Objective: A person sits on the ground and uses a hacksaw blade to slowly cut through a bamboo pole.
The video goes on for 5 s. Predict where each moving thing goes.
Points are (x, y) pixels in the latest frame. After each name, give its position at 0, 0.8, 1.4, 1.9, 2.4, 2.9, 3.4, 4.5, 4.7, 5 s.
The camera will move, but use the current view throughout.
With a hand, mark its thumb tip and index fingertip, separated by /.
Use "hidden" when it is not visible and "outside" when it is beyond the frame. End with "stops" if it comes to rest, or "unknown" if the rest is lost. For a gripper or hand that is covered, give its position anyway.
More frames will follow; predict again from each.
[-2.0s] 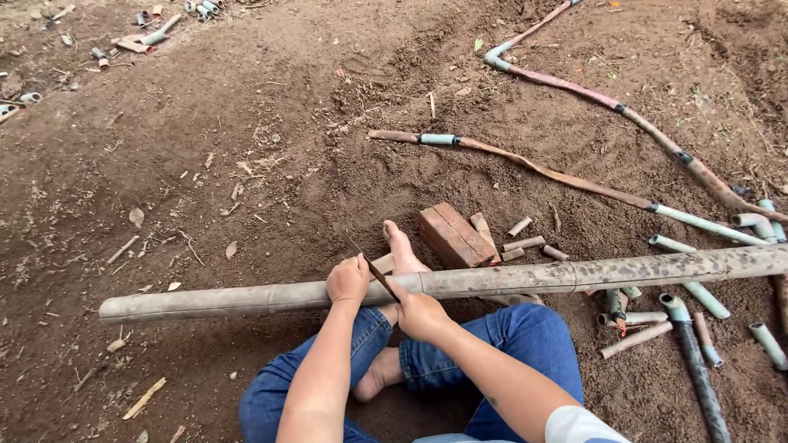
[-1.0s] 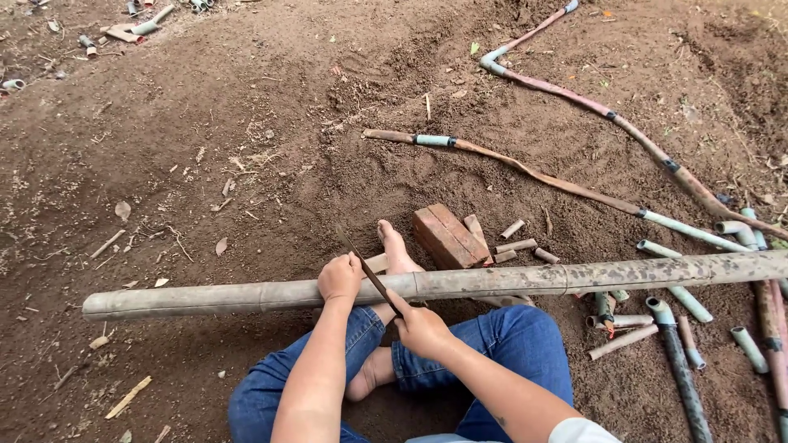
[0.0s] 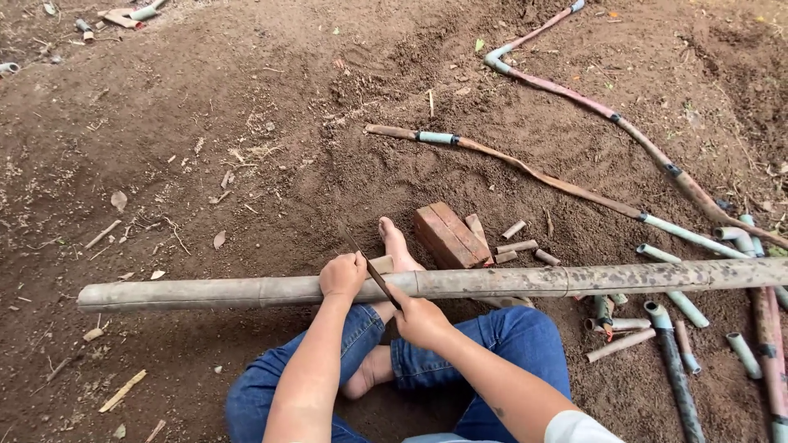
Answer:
dark hacksaw blade: (376, 277) (374, 280) (387, 295) (380, 283) (377, 279) (381, 282) (381, 281) (381, 282) (377, 283) (371, 274)
right hand: (398, 310)/(390, 286) (400, 323)/(391, 289) (419, 354)/(412, 313) (403, 319)/(394, 292) (402, 316)/(393, 289) (408, 334)/(402, 296) (408, 336)/(404, 296) (417, 343)/(408, 305) (412, 336)/(402, 300) (409, 336)/(401, 300)

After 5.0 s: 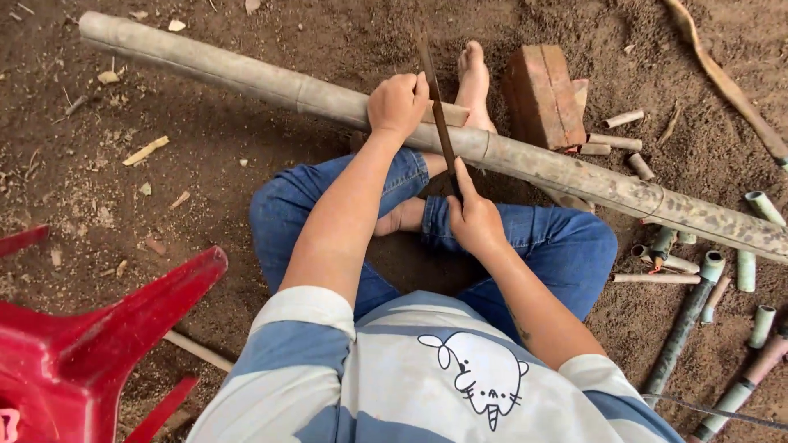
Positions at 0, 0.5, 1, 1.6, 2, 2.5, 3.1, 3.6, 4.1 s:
dark hacksaw blade: (438, 116) (446, 110) (400, 49) (415, 58) (420, 61) (415, 77) (431, 117) (441, 116) (454, 98)
short tan pipe piece: (443, 113) (391, 88) (391, 88) (391, 88) (391, 88) (391, 88) (391, 88) (437, 100) (431, 122)
left hand: (420, 78)/(411, 100) (372, 128)/(359, 120) (226, 161)/(209, 170) (15, 309)/outside outside outside (274, 145)/(264, 132) (432, 124)/(428, 109) (424, 117)/(423, 114)
right hand: (454, 201)/(461, 159) (463, 190)/(468, 144) (436, 146)/(438, 98) (448, 149)/(450, 106) (447, 151)/(452, 107) (441, 162)/(445, 117) (450, 192)/(453, 150) (460, 187)/(462, 150) (464, 196)/(476, 154)

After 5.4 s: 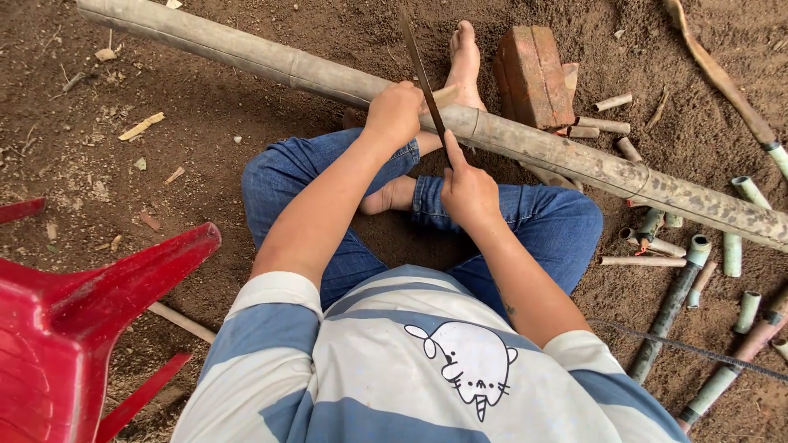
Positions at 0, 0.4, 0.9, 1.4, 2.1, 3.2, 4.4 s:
dark hacksaw blade: (426, 89) (422, 93) (417, 111) (429, 104) (439, 73) (428, 82) (445, 103)
short tan pipe piece: (435, 100) (429, 94) (414, 84) (420, 90) (451, 104) (431, 85) (448, 112)
left hand: (413, 111)/(415, 112) (411, 106)/(409, 107) (394, 94)/(389, 96) (399, 96)/(397, 100) (426, 108)/(430, 105) (416, 87)/(409, 89) (439, 80)/(424, 103)
right hand: (451, 178)/(454, 134) (456, 190)/(457, 147) (450, 203)/(449, 160) (455, 203)/(459, 157) (460, 145)/(461, 108) (455, 173)/(455, 136) (454, 159)/(456, 127)

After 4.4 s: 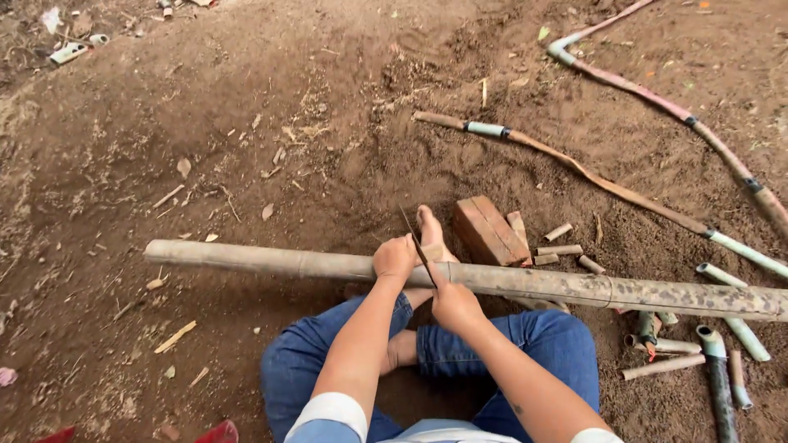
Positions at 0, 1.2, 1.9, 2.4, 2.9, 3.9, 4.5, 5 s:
short tan pipe piece: (425, 253) (414, 246) stops
left hand: (410, 233)/(405, 252) (399, 230)/(393, 245) stops
right hand: (440, 289)/(433, 263) (446, 307)/(438, 280) (430, 289)/(423, 259) (438, 307)/(431, 274) (438, 299)/(432, 273) (432, 296)/(435, 271) (429, 298)/(431, 287) (427, 290)/(430, 284)

